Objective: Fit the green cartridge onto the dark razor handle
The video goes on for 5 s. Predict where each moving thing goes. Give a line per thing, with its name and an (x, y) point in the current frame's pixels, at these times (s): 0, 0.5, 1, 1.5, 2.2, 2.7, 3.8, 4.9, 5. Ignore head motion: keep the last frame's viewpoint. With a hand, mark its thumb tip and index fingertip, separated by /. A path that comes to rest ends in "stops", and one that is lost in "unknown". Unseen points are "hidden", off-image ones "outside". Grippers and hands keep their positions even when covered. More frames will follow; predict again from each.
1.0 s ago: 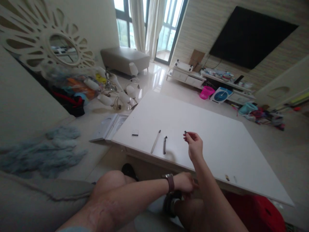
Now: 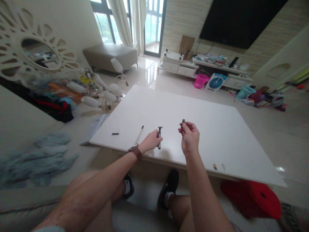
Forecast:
green and black razor cartridge: (183, 122) (177, 125) (170, 121) (168, 123) (165, 123) (163, 122) (162, 120) stops
dark razor handle: (160, 138) (157, 134) (157, 130) (159, 134) (159, 134) (158, 133) (158, 129) stops
left hand: (161, 139)/(160, 138) (161, 133)/(161, 130) (159, 122)/(163, 130) (163, 126)/(164, 131) (162, 126)/(164, 133) (162, 124)/(163, 131) (162, 123)/(161, 131) (161, 125)/(161, 131) (161, 125)/(162, 131)
right hand: (182, 123)/(184, 124) (176, 126)/(177, 125) (170, 121)/(172, 121) (169, 124)/(171, 124) (167, 124)/(169, 125) (166, 123)/(167, 125) (165, 124)/(164, 120) (163, 125)/(162, 121) (163, 125)/(161, 121)

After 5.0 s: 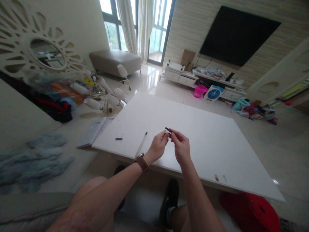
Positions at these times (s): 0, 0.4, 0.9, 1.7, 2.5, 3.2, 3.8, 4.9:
green and black razor cartridge: (168, 130) (168, 129) (168, 130) (169, 129) (171, 129) (177, 129) (171, 128) (172, 129)
right hand: (171, 134)/(169, 129) (170, 133)/(168, 130) (169, 134)/(168, 130) (173, 133)/(171, 128) (175, 132)/(175, 128) (181, 130)/(180, 128) (168, 133)/(165, 132) (171, 131)/(169, 140)

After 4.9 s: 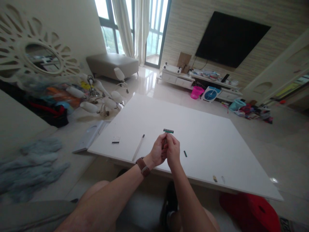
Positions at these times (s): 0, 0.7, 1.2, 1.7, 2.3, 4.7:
green and black razor cartridge: (168, 131) (168, 132) (167, 132) (165, 131) (166, 131) (183, 141)
dark razor handle: (166, 141) (165, 141) (165, 141) (164, 141) (164, 140) (185, 151)
left hand: (167, 132)/(164, 147) (166, 133)/(163, 147) (167, 133)/(163, 147) (165, 134)/(162, 147) (166, 134)/(163, 146) (169, 141)/(172, 143)
right hand: (167, 134)/(165, 142) (167, 134)/(164, 141) (165, 135)/(162, 136) (164, 135)/(162, 139) (165, 135)/(163, 139) (189, 145)/(181, 149)

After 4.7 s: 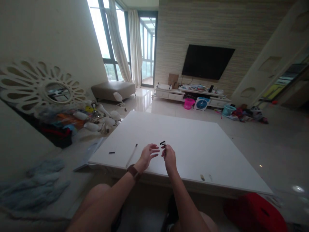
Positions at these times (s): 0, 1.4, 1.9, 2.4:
green and black razor cartridge: (163, 142) (144, 137) (144, 138) hidden
dark razor handle: (165, 150) (146, 144) (146, 145) hidden
left hand: (153, 144)/(156, 145) (138, 128)/(151, 127) (140, 129)/(153, 129) (141, 134)/(150, 133)
right hand: (167, 145)/(162, 149) (145, 139)/(143, 145) (145, 139)/(144, 146) unknown

